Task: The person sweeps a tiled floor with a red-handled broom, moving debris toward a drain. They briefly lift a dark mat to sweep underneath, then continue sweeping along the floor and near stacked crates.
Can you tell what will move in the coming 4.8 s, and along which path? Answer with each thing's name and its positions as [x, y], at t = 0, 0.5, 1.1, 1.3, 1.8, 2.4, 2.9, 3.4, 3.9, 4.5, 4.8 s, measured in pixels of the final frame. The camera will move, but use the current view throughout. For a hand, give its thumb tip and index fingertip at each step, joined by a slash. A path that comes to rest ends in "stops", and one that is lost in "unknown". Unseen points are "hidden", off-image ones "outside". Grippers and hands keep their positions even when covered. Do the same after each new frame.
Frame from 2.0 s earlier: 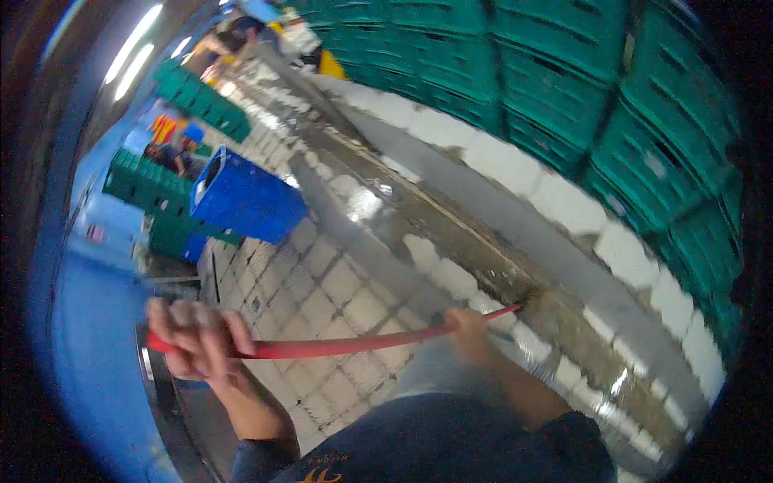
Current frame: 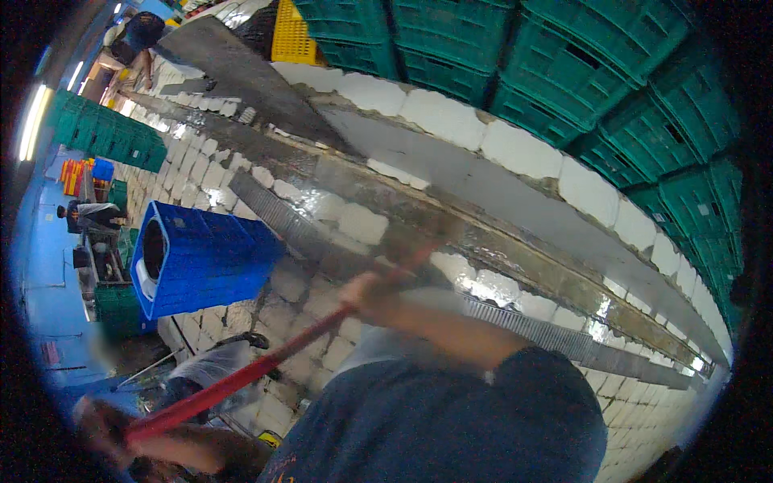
red-handled broom: [308, 337] [255, 271] [240, 324] [326, 329] [364, 308] [275, 344] [253, 268] [168, 241] [183, 176] [159, 175] [152, 184]
right hand: [349, 305]/[350, 300] [323, 245]/[332, 243] [321, 278]/[322, 276] [395, 306]/[396, 304] [392, 269]/[392, 261] [337, 303]/[335, 297] [331, 254]/[333, 245] [233, 227]/[231, 222] [224, 178]/[227, 178] [205, 177]/[206, 175] [185, 188]/[189, 187]

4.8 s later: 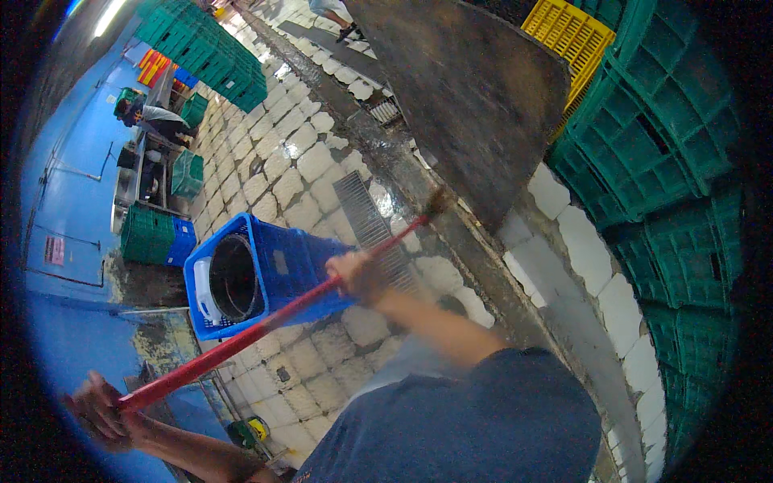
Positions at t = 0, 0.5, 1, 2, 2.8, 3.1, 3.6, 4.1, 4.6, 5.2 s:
red-handled broom: [302, 303] [297, 303] [286, 295] [237, 358] [256, 342] [270, 328] [273, 332] [276, 359] [312, 324] [363, 224]
dark fan-shaped mat: [471, 97] [471, 97] [471, 97] [422, 134] [456, 104] [473, 106] [522, 146] [555, 220] [550, 219] [557, 222]
left hand: [76, 410]/[76, 403] [77, 406]/[68, 390] [139, 373]/[115, 340] [167, 392]/[151, 378] [160, 394]/[140, 373] [156, 388]/[137, 368] [152, 390]/[134, 369] [172, 373]/[165, 350] [284, 314]/[285, 303] [342, 200]/[345, 194]
right hand: [334, 275]/[339, 272] [329, 277]/[331, 271] [369, 241]/[368, 211] [467, 235]/[504, 211] [529, 126]/[530, 121] [568, 127]/[569, 125] [641, 199]/[636, 191] [626, 353]/[638, 343] [637, 326]/[635, 312] [632, 303]/[624, 303]

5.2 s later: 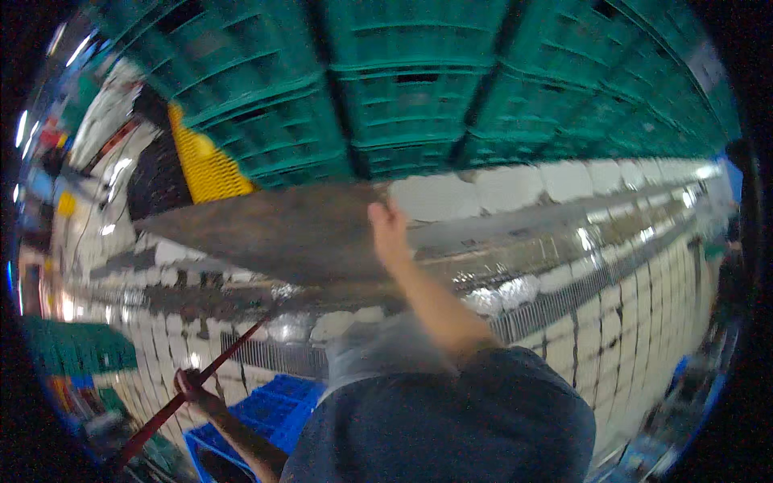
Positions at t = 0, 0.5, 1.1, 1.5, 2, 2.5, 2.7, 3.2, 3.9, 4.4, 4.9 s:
red-handled broom: [205, 373] [168, 299] [161, 263] [150, 284] [207, 222] [193, 262] [189, 309] [213, 349] [220, 450] [232, 447] [237, 437]
dark fan-shaped mat: [296, 233] [297, 267] [313, 255] [353, 239] [399, 186] [387, 189] [384, 198] [384, 198] [366, 210] [374, 189] [383, 176]
left hand: [180, 373]/[182, 368] [138, 275]/[143, 268] [135, 250]/[141, 242] [120, 279]/[127, 260] [192, 203]/[187, 192] [168, 244]/[159, 228] [164, 300]/[161, 282] [191, 342]/[195, 327] [207, 444]/[223, 440] [221, 428]/[231, 429] [226, 421]/[233, 421]
right hand: [378, 209]/[378, 215] [390, 271]/[402, 254] [412, 236]/[410, 235] [569, 204]/[556, 186] [587, 168]/[582, 161] [530, 182]/[557, 179] [524, 197]/[555, 195] [481, 230]/[498, 215] [449, 166]/[470, 134] [411, 126]/[435, 95] [417, 114]/[457, 93]

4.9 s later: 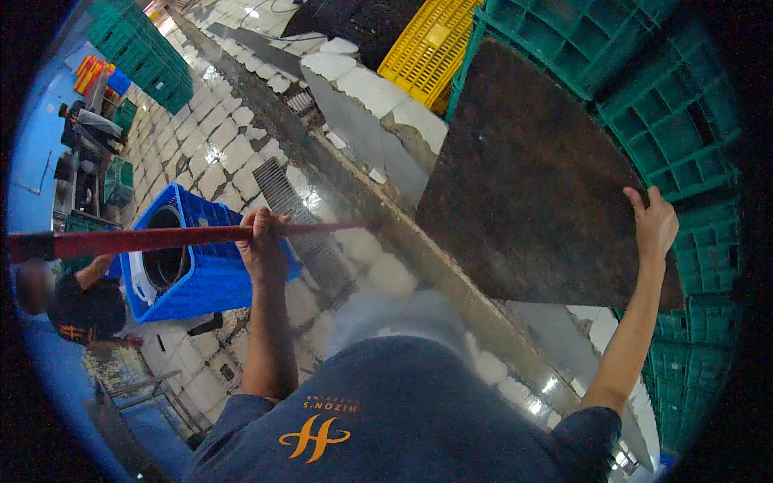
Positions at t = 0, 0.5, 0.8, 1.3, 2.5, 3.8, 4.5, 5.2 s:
red-handled broom: [251, 233] [248, 250] [272, 258] [387, 318] [386, 389] [226, 214] [228, 181] [209, 177]
left hand: [260, 211]/[267, 217] [257, 227]/[262, 234] [229, 241]/[242, 260] [170, 239]/[206, 250] unknown
right hand: [629, 189]/[650, 204] [630, 201]/[652, 182] [541, 259]/[557, 242] [418, 321]/[429, 311] [390, 346]/[393, 338] [268, 201]/[267, 193] [260, 207]/[257, 194] [273, 198]/[270, 186]

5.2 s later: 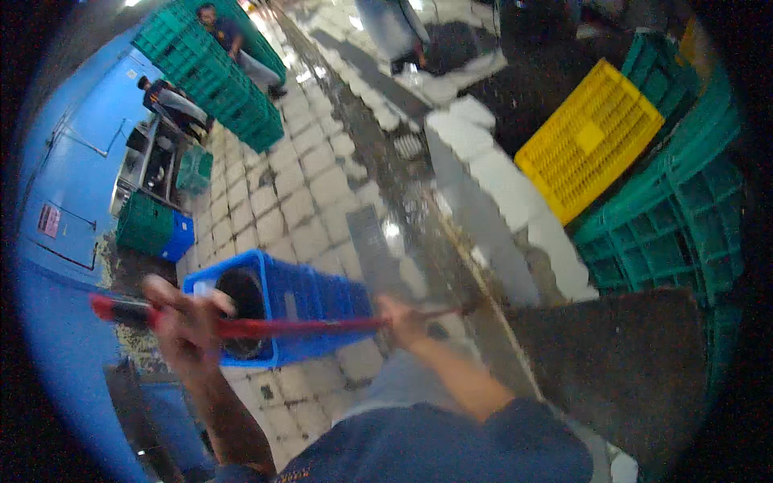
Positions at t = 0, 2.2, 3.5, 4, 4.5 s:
red-handled broom: [320, 326] [369, 304] [387, 307] [393, 367] [402, 341]
left hand: [167, 314]/[167, 292] [291, 460]/[284, 426] outside/[282, 481] [121, 269]/[138, 253] [329, 433]/[323, 413]
right hand: [383, 314]/[381, 299] [384, 258]/[384, 252] [384, 276]/[386, 271] [404, 371]/[409, 365] [430, 327]/[431, 321]

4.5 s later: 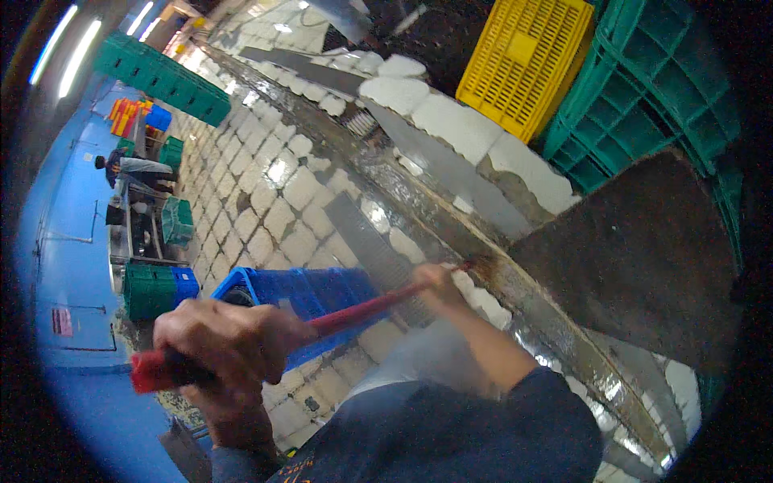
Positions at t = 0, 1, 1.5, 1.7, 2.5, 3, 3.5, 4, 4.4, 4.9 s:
red-handled broom: [374, 307] [320, 275] [349, 300] [332, 312] [243, 209] [243, 198] [196, 168] [213, 144] [193, 121] [174, 123]
left hand: [221, 390]/[250, 383] [250, 417]/[251, 394] [281, 413]/[276, 392] [275, 407]/[266, 389] [132, 254]/[132, 234] [120, 187]/[122, 185] [83, 226]/[87, 232] [130, 142]/[137, 148] [118, 129]/[120, 130] [123, 116]/[127, 116]
right hand: [422, 287]/[421, 281] [343, 222]/[350, 221] [384, 255]/[382, 252] [370, 263]/[367, 260] [295, 202]/[293, 200] [313, 215]/[313, 215] [253, 180]/[248, 178] [263, 160]/[265, 159] [239, 138]/[238, 138] [222, 133]/[222, 133]

